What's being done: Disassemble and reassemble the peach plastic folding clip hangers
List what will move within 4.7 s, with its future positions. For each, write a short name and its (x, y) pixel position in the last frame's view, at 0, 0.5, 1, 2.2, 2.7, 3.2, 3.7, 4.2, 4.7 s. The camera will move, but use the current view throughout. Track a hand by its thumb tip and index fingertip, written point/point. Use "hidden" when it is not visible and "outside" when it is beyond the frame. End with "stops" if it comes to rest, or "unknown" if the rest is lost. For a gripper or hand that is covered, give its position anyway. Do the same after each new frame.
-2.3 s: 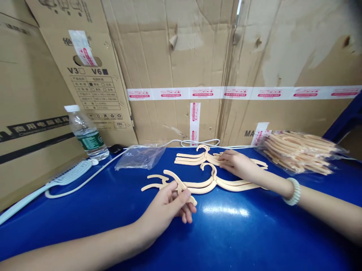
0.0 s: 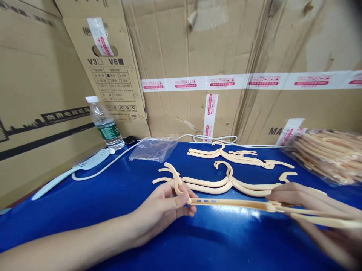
peach plastic folding hanger: (273, 206) (261, 217) (252, 188) (233, 186) stops
peach plastic hanger clip: (176, 179) (169, 181) (164, 187) (169, 188) (169, 188) (166, 186) (168, 180) stops
left hand: (193, 193)/(189, 199) (192, 195)/(176, 197) (192, 190)/(181, 191) (200, 249)/(214, 223) (197, 244)/(213, 223) (198, 243)/(211, 216) (195, 227)/(210, 204) (193, 225)/(210, 204) (190, 221)/(210, 211)

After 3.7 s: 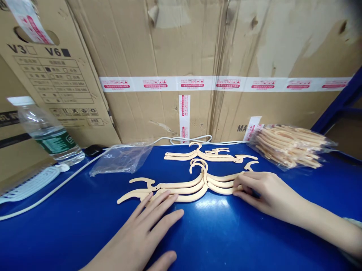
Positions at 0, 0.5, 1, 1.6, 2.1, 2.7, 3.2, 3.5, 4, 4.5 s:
peach plastic hanger clip: (213, 152) (213, 152) (213, 152) (213, 152) (214, 151) (210, 149) (186, 182) (171, 203) (158, 209) (149, 204)
left hand: (170, 246)/(186, 215) (168, 244)/(186, 214) (165, 240)/(186, 222) (165, 238)/(184, 226) (163, 237)/(184, 229) (165, 243)/(188, 233) (173, 246)/(184, 215) (172, 230)/(178, 211) (165, 208)/(164, 217) (164, 207)/(159, 215)
right hand: (237, 189)/(239, 195) (239, 189)/(241, 196) (239, 189)/(238, 189) (236, 180)/(237, 184) (220, 148)/(216, 148) (212, 147)/(203, 147) (187, 176)/(191, 176) (172, 226)/(177, 215) (212, 152)/(209, 155) (212, 159)/(213, 160)

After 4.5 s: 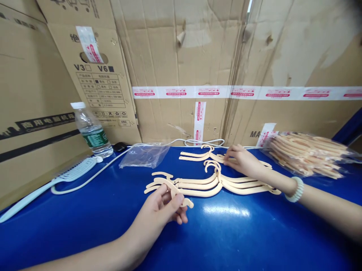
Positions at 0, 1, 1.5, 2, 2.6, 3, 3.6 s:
peach plastic folding hanger: (210, 157) (247, 176) (247, 187) (246, 200) (235, 168) (219, 186) (225, 189)
peach plastic hanger clip: (174, 191) (166, 185) (167, 188) (160, 186) (155, 183) (158, 206) (165, 190)
left hand: (190, 192)/(182, 201) (183, 187)/(180, 193) (185, 192)/(183, 195) (181, 188)/(170, 195) (179, 181)/(174, 183) (212, 264)/(225, 252) (201, 255)/(213, 220)
right hand: (225, 161)/(226, 162) (255, 183)/(250, 178) (260, 191)/(251, 186) (261, 205)/(250, 198) (255, 197)/(248, 184) (244, 204)/(244, 204) (253, 198)/(257, 205)

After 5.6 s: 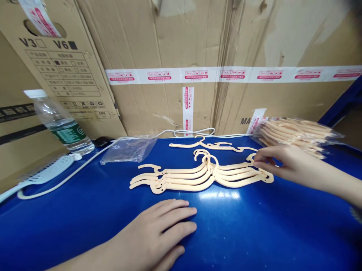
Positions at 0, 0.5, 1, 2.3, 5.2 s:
peach plastic folding hanger: (201, 143) (201, 143) (201, 143) (201, 143) (239, 183)
peach plastic hanger clip: (223, 144) (223, 144) (223, 144) (193, 174) (145, 179)
left hand: (179, 247)/(199, 231) (175, 242)/(196, 229) (173, 217)/(186, 216) (184, 216)/(191, 202) (167, 189)/(161, 194)
right hand: (254, 164)/(257, 168) (253, 165)/(256, 169) (238, 146)/(236, 147) (179, 187)/(189, 181) unknown

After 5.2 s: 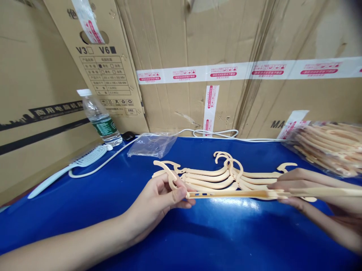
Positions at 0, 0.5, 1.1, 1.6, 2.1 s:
peach plastic folding hanger: (271, 194) (259, 176) (234, 194) (239, 191) (235, 177)
peach plastic hanger clip: (171, 175) (161, 175) (147, 223) (160, 185) (169, 173)
left hand: (193, 189)/(186, 192) (188, 180)/(180, 181) (208, 269)/(229, 223) (192, 203)/(212, 199) (188, 188)/(197, 185)

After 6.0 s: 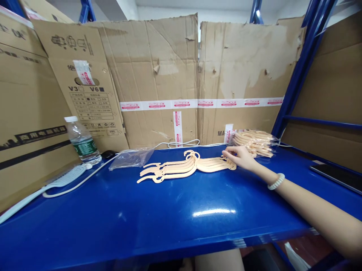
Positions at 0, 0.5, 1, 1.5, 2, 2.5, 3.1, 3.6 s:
peach plastic folding hanger: (196, 164) (196, 164) (196, 164) (195, 162) (188, 160) stops
peach plastic folding hanger: (196, 166) (196, 166) (196, 166) (195, 164) (187, 162) stops
peach plastic folding hanger: (197, 169) (197, 169) (197, 169) (196, 167) (188, 165) (187, 165) (188, 166) (187, 178)
peach plastic hanger clip: (152, 174) (152, 174) (152, 174) (152, 171) (147, 167) stops
peach plastic hanger clip: (152, 176) (152, 176) (152, 176) (153, 173) (148, 168) stops
peach plastic hanger clip: (153, 178) (153, 178) (153, 178) (152, 180) (146, 183) (145, 184) (144, 184) (134, 191)
peach plastic folding hanger: (195, 162) (195, 162) (195, 162) (194, 160) (187, 158) stops
peach plastic folding hanger: (193, 160) (193, 160) (193, 160) (193, 158) (187, 156) stops
right hand: (223, 151)/(227, 159) (222, 151)/(226, 159) (219, 156)/(221, 159) (203, 171)/(200, 158) (195, 167)/(195, 155) (213, 165)/(210, 166) (215, 173)/(213, 173) (223, 186)/(225, 192)

